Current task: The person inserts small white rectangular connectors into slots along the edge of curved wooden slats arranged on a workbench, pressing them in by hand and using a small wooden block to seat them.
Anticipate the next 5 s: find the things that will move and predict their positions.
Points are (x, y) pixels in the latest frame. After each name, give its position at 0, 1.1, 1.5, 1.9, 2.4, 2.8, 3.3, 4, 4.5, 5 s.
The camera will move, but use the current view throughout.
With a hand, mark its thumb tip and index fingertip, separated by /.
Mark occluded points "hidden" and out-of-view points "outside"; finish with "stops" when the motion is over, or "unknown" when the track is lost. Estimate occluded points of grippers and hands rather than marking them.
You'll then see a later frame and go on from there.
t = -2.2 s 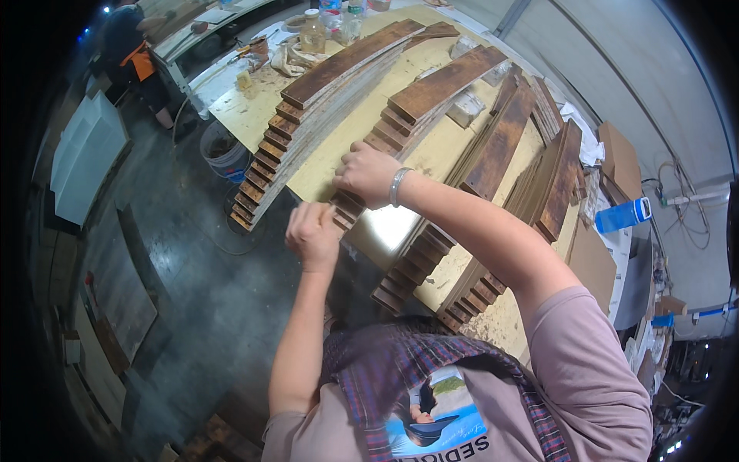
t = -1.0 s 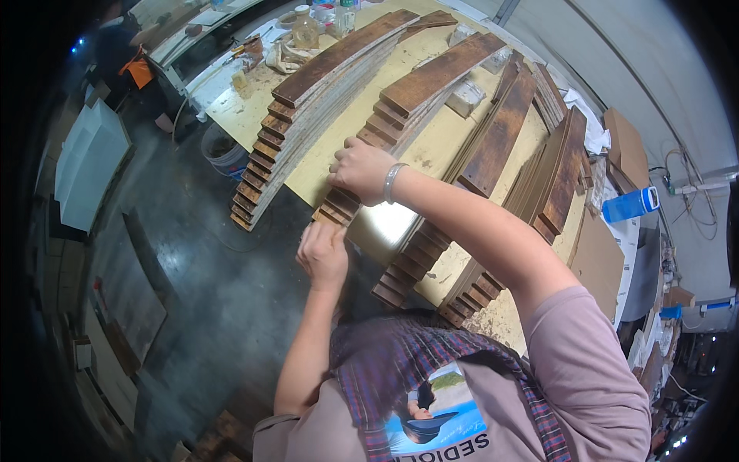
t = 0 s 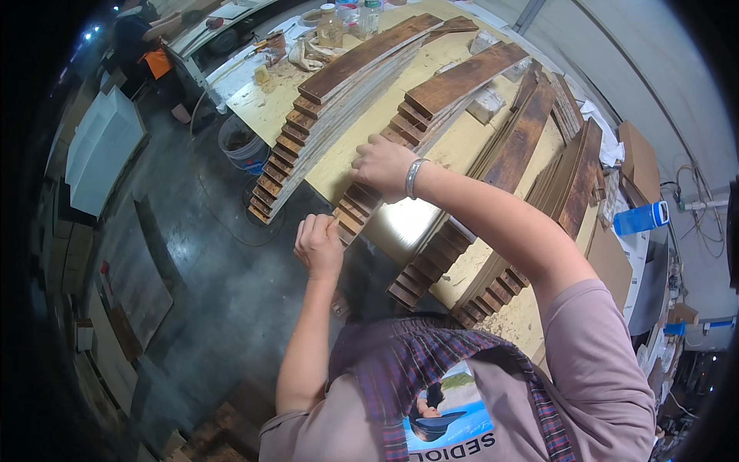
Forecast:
small folded piece of sandpaper: (335, 218) hidden hidden (327, 227) (327, 227) (326, 238) (326, 250) (341, 248) (330, 242) hidden
left hand: (332, 222)/(329, 225) (351, 232)/(345, 236) (343, 231)/(339, 235) (326, 232)/(323, 237) (329, 233)/(327, 238) (336, 241)/(333, 245) (325, 254)/(321, 255) (335, 250)/(332, 253) (326, 242)/(322, 246) (324, 241)/(321, 245)
right hand: (387, 194)/(365, 180) (382, 187)/(365, 181) (381, 187)/(365, 180) (382, 188)/(364, 181) (383, 191)/(364, 181) (383, 192)/(364, 179) (366, 233)/(337, 215) (350, 221)/(344, 217) (357, 213)/(345, 207) (360, 215)/(348, 209)

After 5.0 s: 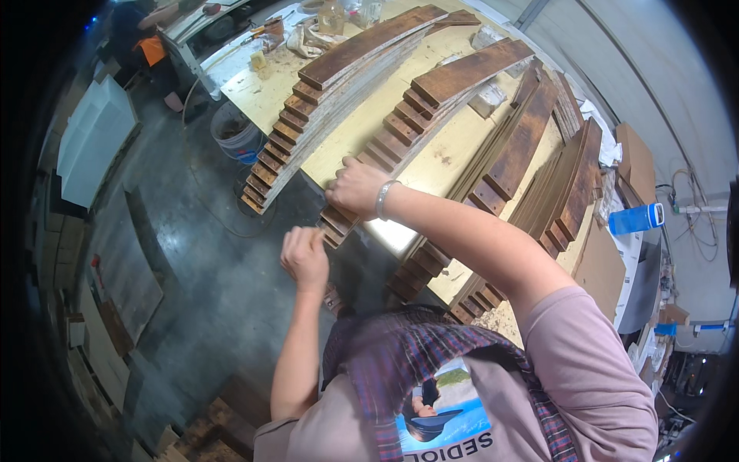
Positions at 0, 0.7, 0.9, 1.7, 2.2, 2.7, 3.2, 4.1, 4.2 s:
small folded piece of sandpaper: hidden hidden hidden (315, 240) (328, 249) (321, 245) (320, 243) stops
left hand: (320, 232)/(316, 236) (334, 249)/(332, 252) (329, 240)/(328, 244) (313, 243)/(310, 244) (325, 249)/(322, 252) (318, 246)/(316, 249) (329, 252)/(326, 257) (325, 238)/(328, 245) (322, 239)/(326, 246)
right hand: (357, 206)/(345, 199) (356, 207)/(346, 199) (356, 205)/(345, 199) (347, 231)/(329, 222) (350, 202)/(338, 198) stops

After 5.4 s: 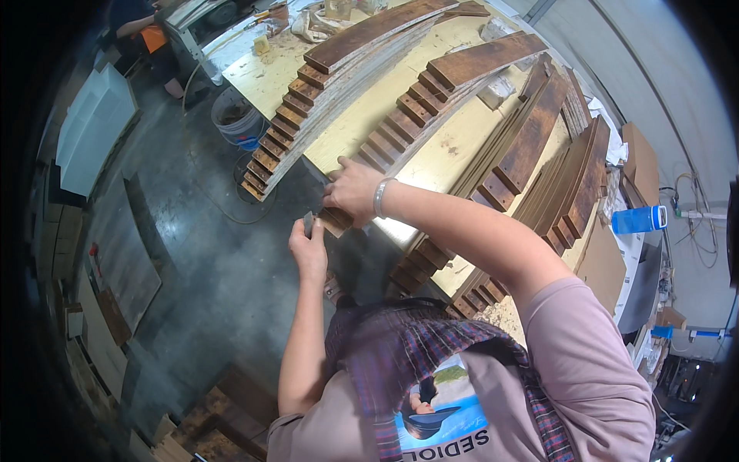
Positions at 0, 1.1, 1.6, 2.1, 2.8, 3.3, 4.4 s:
small folded piece of sandpaper: (308, 223) (317, 220) (337, 238) (315, 235) (312, 234) (318, 226) (312, 230)
left hand: (316, 220)/(316, 223) (323, 227)/(318, 228) (334, 239)/(329, 242) (326, 234)/(323, 239) (314, 231)/(315, 228) (320, 229)/(317, 228) (324, 223)/(317, 228)
right hand: (361, 221)/(336, 206) (361, 210)/(340, 203) (360, 211)/(339, 204) (358, 211)/(340, 205) (359, 217)/(325, 199) (369, 173)/(353, 167) (364, 170)/(353, 167)

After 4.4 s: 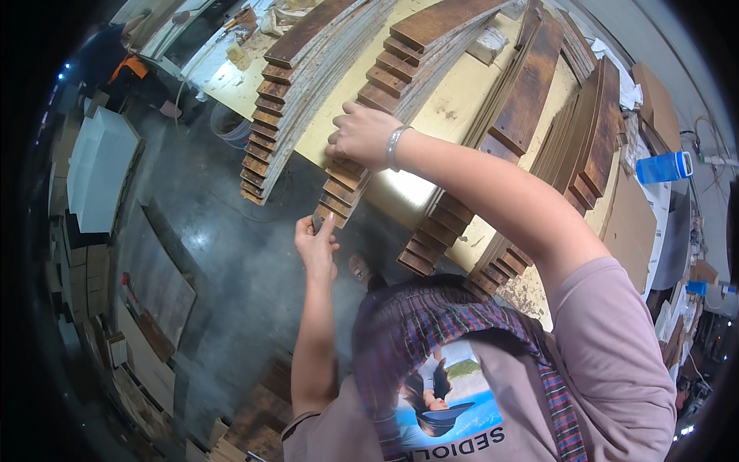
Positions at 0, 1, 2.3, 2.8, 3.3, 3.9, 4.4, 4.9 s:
small folded piece of sandpaper: (318, 223) (321, 221) (315, 217) (343, 214) (381, 211) (471, 127) (483, 131) (490, 147)
left hand: (328, 214)/(322, 220) (319, 221)/(317, 223) (317, 219)/(316, 223) (350, 243)/(348, 244) (379, 214)/(383, 208) (469, 129)/(467, 126) (479, 138)/(480, 137) (484, 146)/(484, 147)
right hand: (356, 153)/(344, 153) (356, 152)/(344, 152) (358, 153)/(346, 152) (353, 154)/(345, 154) (421, 126)/(417, 106) (463, 91)/(475, 103) (470, 89)/(481, 102) (470, 86)/(483, 101)

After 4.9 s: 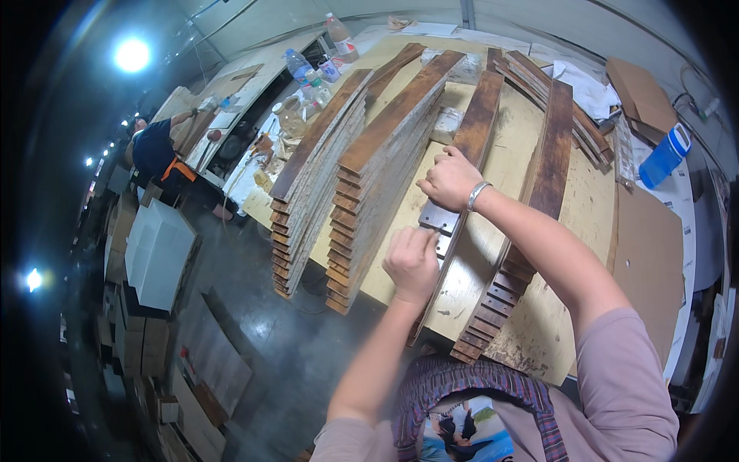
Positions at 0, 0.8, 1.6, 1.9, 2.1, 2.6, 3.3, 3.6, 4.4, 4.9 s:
small folded piece of sandpaper: (436, 233) (427, 225) (432, 231) (433, 236) (415, 226) (431, 255) (410, 253) (400, 259) (441, 285) (395, 269)
left hand: (432, 234)/(429, 236) (425, 227)/(423, 228) (428, 230)/(427, 232) (429, 232)/(428, 235) (420, 231)/(420, 234) (424, 253)/(421, 257) (417, 259)/(415, 263) (408, 265)/(405, 271) (430, 282)/(428, 285) (394, 275)/(393, 276)
right hand: (420, 183)/(440, 190) (443, 204)/(417, 170) (456, 196)/(429, 183) (455, 195)/(428, 182) (456, 199)/(423, 182) (455, 196)/(423, 181) (453, 198)/(419, 180) (454, 193)/(424, 180) (455, 195)/(421, 178) (410, 194)/(426, 196)

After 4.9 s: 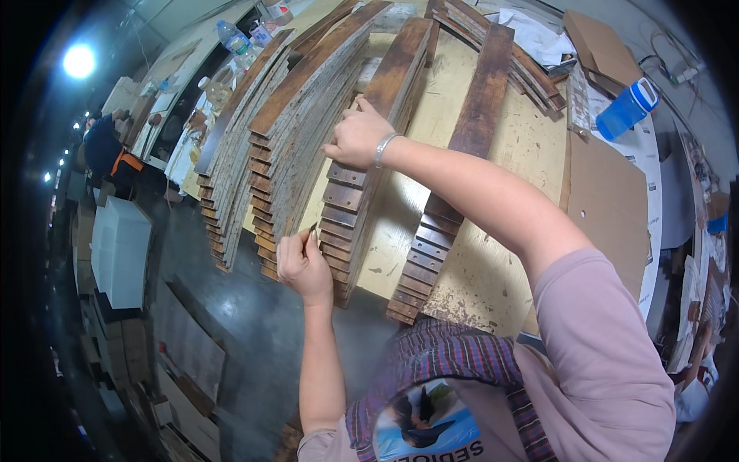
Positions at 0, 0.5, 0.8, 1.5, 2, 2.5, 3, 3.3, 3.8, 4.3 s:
small folded piece of sandpaper: (314, 229) (331, 240) (332, 238) (347, 244) (335, 247) (326, 243) (322, 253) stops
left hand: (314, 235)/(313, 236) (325, 241)/(322, 245) (330, 237)/(327, 244) (338, 242)/(335, 246) (329, 246)/(327, 252) (333, 248)/(331, 254) (319, 257)/(317, 260) (323, 251)/(320, 250) (330, 255)/(327, 260) (326, 255)/(323, 258)
right hand: (326, 149)/(346, 149) (335, 144)/(351, 148) (337, 145)/(352, 147) (334, 143)/(352, 147) (334, 143)/(351, 145) (334, 143)/(352, 145) (348, 232)/(306, 204) (361, 224)/(339, 217) (356, 223)/(339, 218) (355, 224)/(338, 218)

